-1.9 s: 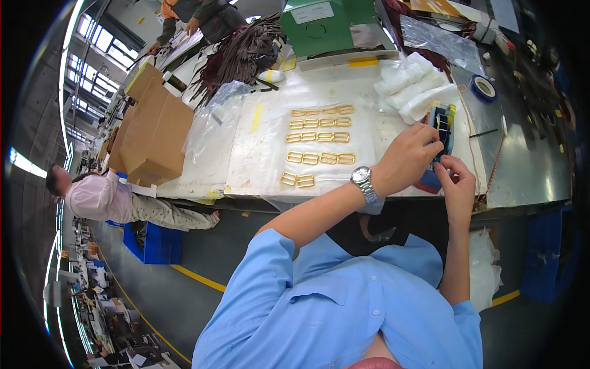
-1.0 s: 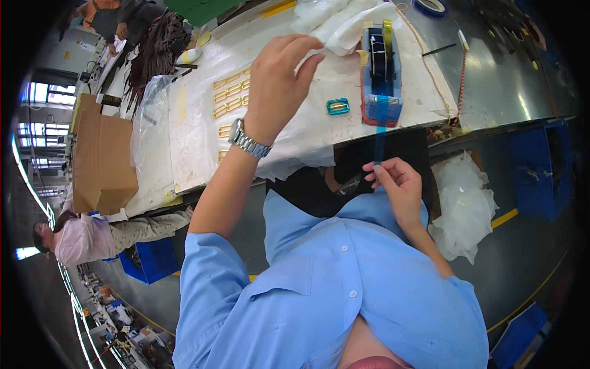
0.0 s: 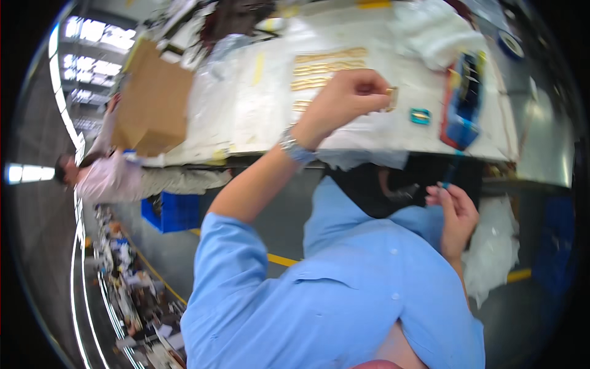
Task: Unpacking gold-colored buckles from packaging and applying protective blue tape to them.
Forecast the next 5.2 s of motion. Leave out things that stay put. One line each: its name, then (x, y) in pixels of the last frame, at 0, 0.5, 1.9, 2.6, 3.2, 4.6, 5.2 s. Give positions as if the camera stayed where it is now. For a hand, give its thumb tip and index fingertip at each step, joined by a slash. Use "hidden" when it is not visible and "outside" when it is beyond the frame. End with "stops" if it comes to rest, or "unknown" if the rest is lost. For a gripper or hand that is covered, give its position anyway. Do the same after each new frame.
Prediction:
gold rectangular buckle: (391, 99) (440, 182) (440, 176) (443, 173) (442, 164) (452, 147) (457, 137)
blue tape strip: (454, 166) (455, 156) (455, 154) (454, 151) (454, 148) (464, 133) (467, 128)
left hand: (391, 104)/(389, 102) (437, 183)/(438, 181) (438, 166)/(439, 168) (436, 169)/(435, 177) (436, 163)/(436, 165) (451, 142)/(442, 147) (454, 136)/(447, 138)
right hand: (444, 192)/(441, 185) (438, 196)/(435, 187) (439, 188)/(433, 176) (444, 189)/(448, 165) (440, 178)/(450, 155) (445, 161)/(447, 135) (451, 147)/(448, 140)

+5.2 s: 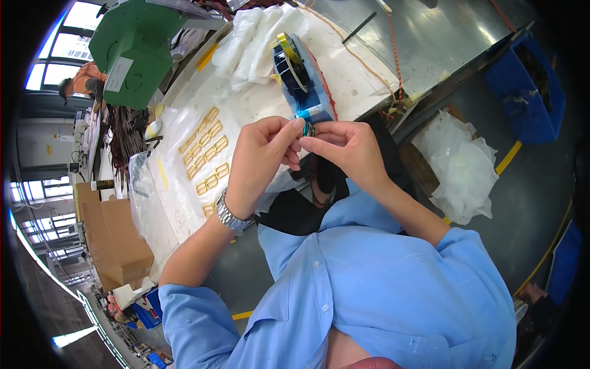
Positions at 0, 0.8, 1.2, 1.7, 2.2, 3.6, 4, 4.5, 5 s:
gold rectangular buckle: (307, 129) (307, 130) (324, 173) (312, 172) (279, 130) stops
gold rectangular buckle: (219, 203) (219, 203) (219, 203) (219, 203) (219, 203) (219, 203) (220, 201) (223, 199) (246, 192)
blue tape strip: (304, 117) (306, 118) (301, 114) (301, 114) (301, 114) (337, 145) (333, 154) (328, 155) (322, 153)
left hand: (303, 131)/(300, 137) (303, 149)/(300, 127) (320, 180)/(318, 160) (304, 183)/(302, 165) (280, 142)/(272, 127) (297, 70)/(287, 51) (218, 106)/(215, 105) (224, 206)/(222, 204) (241, 197)/(239, 194)
right hand: (307, 143)/(307, 135) (303, 141)/(297, 136) (329, 169)/(320, 163) (318, 169)/(311, 165) (333, 159)/(323, 151) (347, 178)/(348, 181) (340, 180)/(340, 184) (335, 187)/(333, 187) (334, 191)/(329, 190)

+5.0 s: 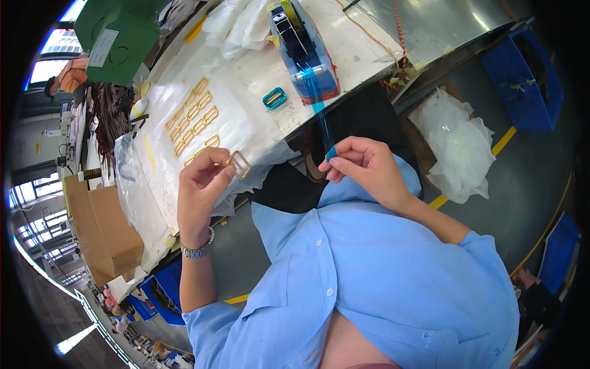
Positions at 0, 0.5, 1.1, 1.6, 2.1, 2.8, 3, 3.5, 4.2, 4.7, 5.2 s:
gold rectangular buckle: (239, 164) (323, 154) (325, 146) (327, 148) (330, 145) (328, 140) (329, 141) (326, 136) (327, 129) (317, 106) (318, 115)
blue tape strip: (322, 120) (317, 118) (317, 114) (318, 114) (318, 112) (316, 108) (317, 109) (317, 108) (317, 103) (311, 91) (311, 93)
left hand: (233, 170)/(231, 167) (317, 157)/(320, 155) (322, 149)/(327, 148) (316, 143)/(319, 140) (325, 144)/(333, 146) (322, 140)/(329, 145) (323, 141)/(330, 147) (318, 136)/(327, 137) (324, 143)/(324, 137) (317, 116)/(315, 125) (318, 112)/(315, 122)
right hand: (335, 161)/(330, 161) (333, 166)/(324, 160) (328, 164)/(317, 156) (331, 160)/(321, 154) (335, 159)/(326, 154) (349, 163)/(335, 135) (346, 165)/(339, 119) (326, 157)/(315, 125) (324, 142)/(319, 133) (321, 110)/(318, 103) (319, 130)/(307, 104)

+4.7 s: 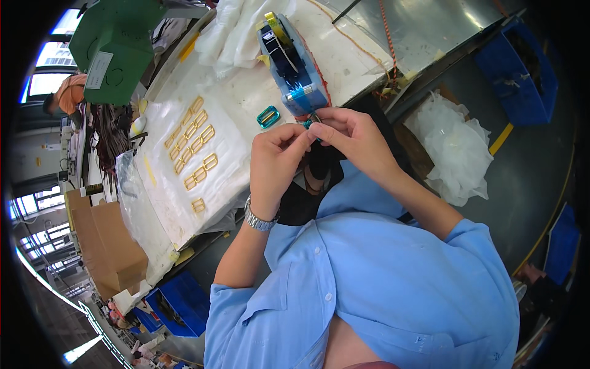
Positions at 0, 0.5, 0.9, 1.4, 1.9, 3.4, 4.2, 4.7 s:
gold rectangular buckle: (312, 122) (313, 131) (308, 119) (314, 141) (319, 162) hidden (268, 115) (268, 115)
blue tape strip: (305, 107) (305, 110) (303, 102) (300, 99) (298, 91) (306, 100) (333, 130) (328, 134)
left hand: (311, 133)/(310, 140) (312, 129)/(310, 138) (301, 119)/(299, 128) (310, 129)/(303, 107) (316, 172)/(314, 155) (279, 67)/(277, 51) (188, 176)/(187, 176) (191, 203)/(190, 200)
right hand: (314, 127)/(313, 118) (313, 147)/(301, 121) (305, 134)/(299, 116) (302, 119)/(300, 118) (327, 178)/(319, 155) (310, 107)/(310, 111) (339, 161)/(335, 164) (335, 166)/(328, 162)

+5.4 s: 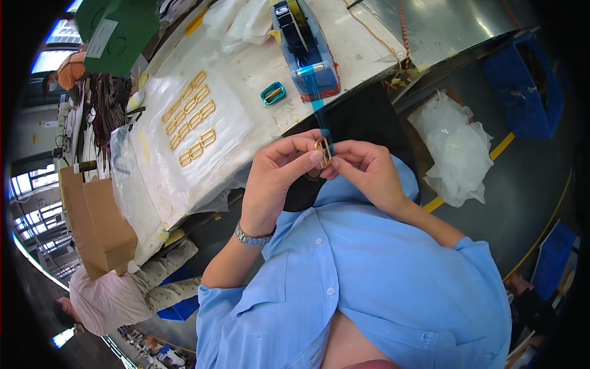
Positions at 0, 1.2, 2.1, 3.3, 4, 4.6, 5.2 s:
gold rectangular buckle: (324, 152) (325, 141) (322, 133) (319, 126) (315, 109) (314, 114) (312, 96)
blue tape strip: (320, 113) (316, 108) (319, 105) (313, 98) (308, 86) (306, 89) (307, 77)
left hand: (316, 156)/(321, 151) (317, 136)/(323, 130) (312, 122)/(323, 126) (316, 140)/(315, 133) (310, 103)/(314, 111) (311, 111)/(314, 119) (305, 85)/(301, 104)
right hand: (333, 161)/(324, 153) (333, 161)/(327, 137) (324, 156)/(319, 116) (320, 138)/(310, 129) (320, 108)/(313, 99) (323, 127)/(309, 98) (311, 111)/(307, 96)

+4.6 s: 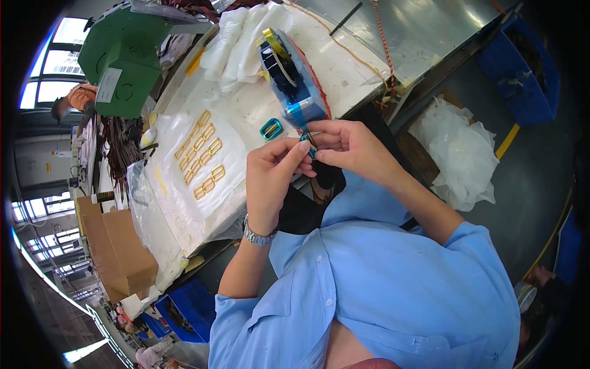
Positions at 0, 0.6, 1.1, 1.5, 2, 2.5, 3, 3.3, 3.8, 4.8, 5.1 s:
gold rectangular buckle: (309, 146) (306, 130) (316, 140) (325, 148) (334, 158) (312, 183) (215, 176) (231, 157) (255, 112) hidden hidden
blue tape strip: (301, 122) (299, 111) (307, 109) (300, 106) (303, 105) (303, 105) (303, 105) (303, 105) (303, 105) (299, 101) (306, 130)
left hand: (305, 144)/(311, 150) (298, 119)/(296, 138) (315, 141)/(303, 120) (315, 140)/(304, 117) (332, 176)/(325, 153) (304, 201)/(296, 183) (214, 186)/(204, 176) (230, 170)/(219, 157) (255, 123)/(244, 111) (276, 92)/(277, 80) (273, 71)/(265, 53)
right hand: (319, 156)/(305, 130) (305, 144)/(302, 128) (316, 126)/(309, 126) (315, 121)/(308, 117) (338, 174)/(324, 149) (319, 194)/(309, 181) (310, 195)/(296, 175) (312, 191)/(303, 176) (320, 187)/(311, 174) (300, 102)/(307, 98) (317, 148)/(318, 146)

